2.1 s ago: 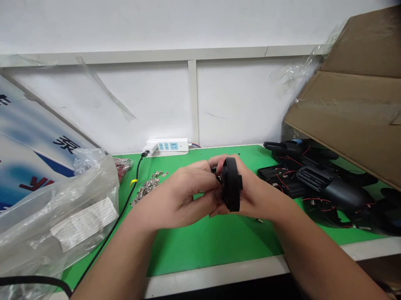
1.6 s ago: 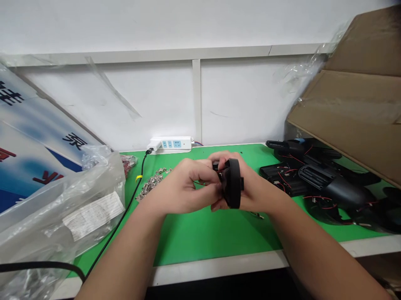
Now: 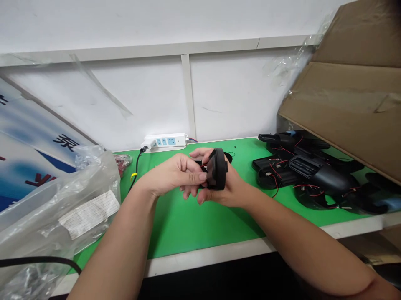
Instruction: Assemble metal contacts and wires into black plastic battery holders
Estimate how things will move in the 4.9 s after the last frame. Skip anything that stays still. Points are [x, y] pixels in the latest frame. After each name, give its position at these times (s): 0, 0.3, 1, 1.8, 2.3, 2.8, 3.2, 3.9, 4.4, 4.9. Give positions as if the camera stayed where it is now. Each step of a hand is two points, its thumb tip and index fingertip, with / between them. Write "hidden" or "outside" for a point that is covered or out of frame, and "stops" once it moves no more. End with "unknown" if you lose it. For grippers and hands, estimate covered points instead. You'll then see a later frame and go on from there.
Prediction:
black plastic battery holder: [216, 169] [217, 170] [218, 162] [202, 176] [212, 166] [212, 171] [210, 176] [215, 182] [220, 173] [226, 178]
left hand: [211, 184]/[198, 195] [213, 181]/[202, 194] [218, 163]/[213, 159] [202, 178]/[194, 177] [202, 174]/[196, 182] [202, 177]/[197, 186] [195, 180]/[189, 188] [206, 188]/[195, 193] [217, 179]/[206, 183] [221, 175]/[206, 185]
right hand: [197, 208]/[198, 160] [194, 207]/[197, 159] [198, 190]/[206, 152] [195, 203]/[200, 168] [198, 199]/[204, 163] [202, 205]/[204, 166] [202, 203]/[203, 169] [207, 201]/[199, 176] [202, 204]/[202, 167] [204, 203]/[203, 165]

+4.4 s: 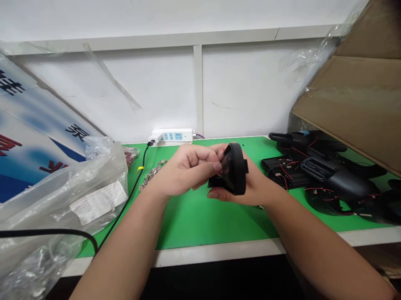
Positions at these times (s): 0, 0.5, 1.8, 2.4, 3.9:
black plastic battery holder: [232, 169] [239, 174] [237, 171] [234, 175] [242, 167]
left hand: [229, 175]/[216, 179] [235, 170]/[217, 180] [222, 166]/[214, 179] [228, 171]/[209, 182] [231, 170]/[214, 185]
right hand: [211, 200]/[212, 162] [213, 199]/[214, 160] [214, 194]/[211, 160] [213, 195]/[213, 161] [209, 189]/[215, 160]

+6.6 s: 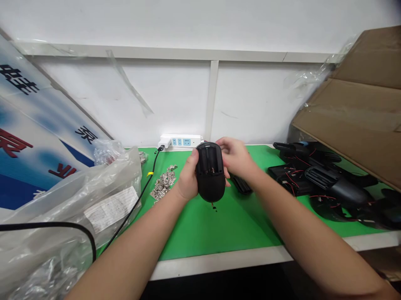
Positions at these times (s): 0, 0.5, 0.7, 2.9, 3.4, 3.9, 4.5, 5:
black plastic battery holder: [211, 172] [227, 184] [229, 192] [218, 196] [218, 193] [219, 189] [218, 185] [236, 194]
left hand: [197, 145]/[227, 166] [225, 157]/[232, 165] [229, 161]/[234, 158] [223, 175]/[225, 175] unknown
right hand: [209, 147]/[213, 150] [229, 144]/[225, 144] [227, 149]/[221, 147] [227, 168]/[219, 175] [225, 169]/[220, 174] [222, 166]/[221, 167] [220, 157]/[232, 174] [219, 163]/[239, 174]

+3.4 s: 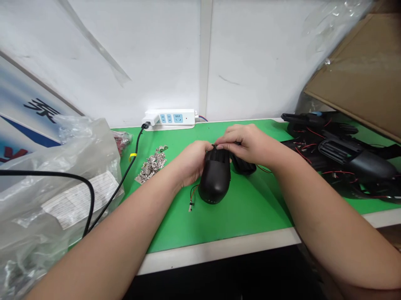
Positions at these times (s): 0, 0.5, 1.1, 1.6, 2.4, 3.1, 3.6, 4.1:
black plastic battery holder: [215, 175] [216, 170] [214, 165] [237, 175] [242, 180] [231, 179] [227, 185] [229, 176]
right hand: [223, 146]/[216, 152] [219, 143]/[218, 144] [216, 128]/[232, 151] [215, 136]/[241, 151] [214, 140]/[238, 156] [209, 136]/[228, 158] [212, 128]/[232, 152] [215, 125]/[232, 150]

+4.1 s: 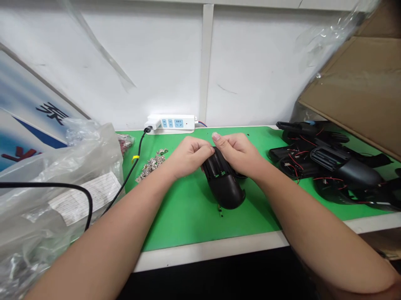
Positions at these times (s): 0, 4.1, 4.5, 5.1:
black plastic battery holder: hidden [235, 160] [238, 149] [228, 144]
right hand: [212, 133]/[228, 155] [231, 163]/[243, 159] [233, 157]/[240, 159] [246, 122]/[239, 152]

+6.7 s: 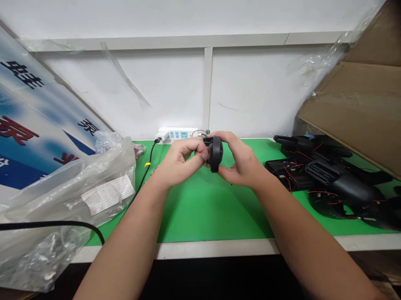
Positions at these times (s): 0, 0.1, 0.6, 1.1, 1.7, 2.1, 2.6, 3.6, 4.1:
black plastic battery holder: [214, 153] [215, 152] [217, 146] [219, 146] [228, 138] [210, 152] [208, 162] [209, 161] [204, 162]
red wire with metal contact: hidden hidden hidden [187, 156] [202, 187] [199, 188] stops
left hand: [209, 157]/[202, 163] [209, 157]/[202, 163] [209, 151]/[201, 162] [187, 157]/[187, 161] [202, 182]/[195, 182] [208, 150]/[208, 142] [209, 157]/[200, 161] [206, 158]/[196, 167] [201, 163]/[195, 165]
right hand: [211, 165]/[209, 139] [208, 167]/[209, 137] [203, 170]/[207, 142] [213, 165]/[213, 132] [217, 160]/[222, 126] [207, 173]/[208, 139] [206, 178]/[199, 143] [203, 181]/[195, 159] [204, 181]/[196, 147]

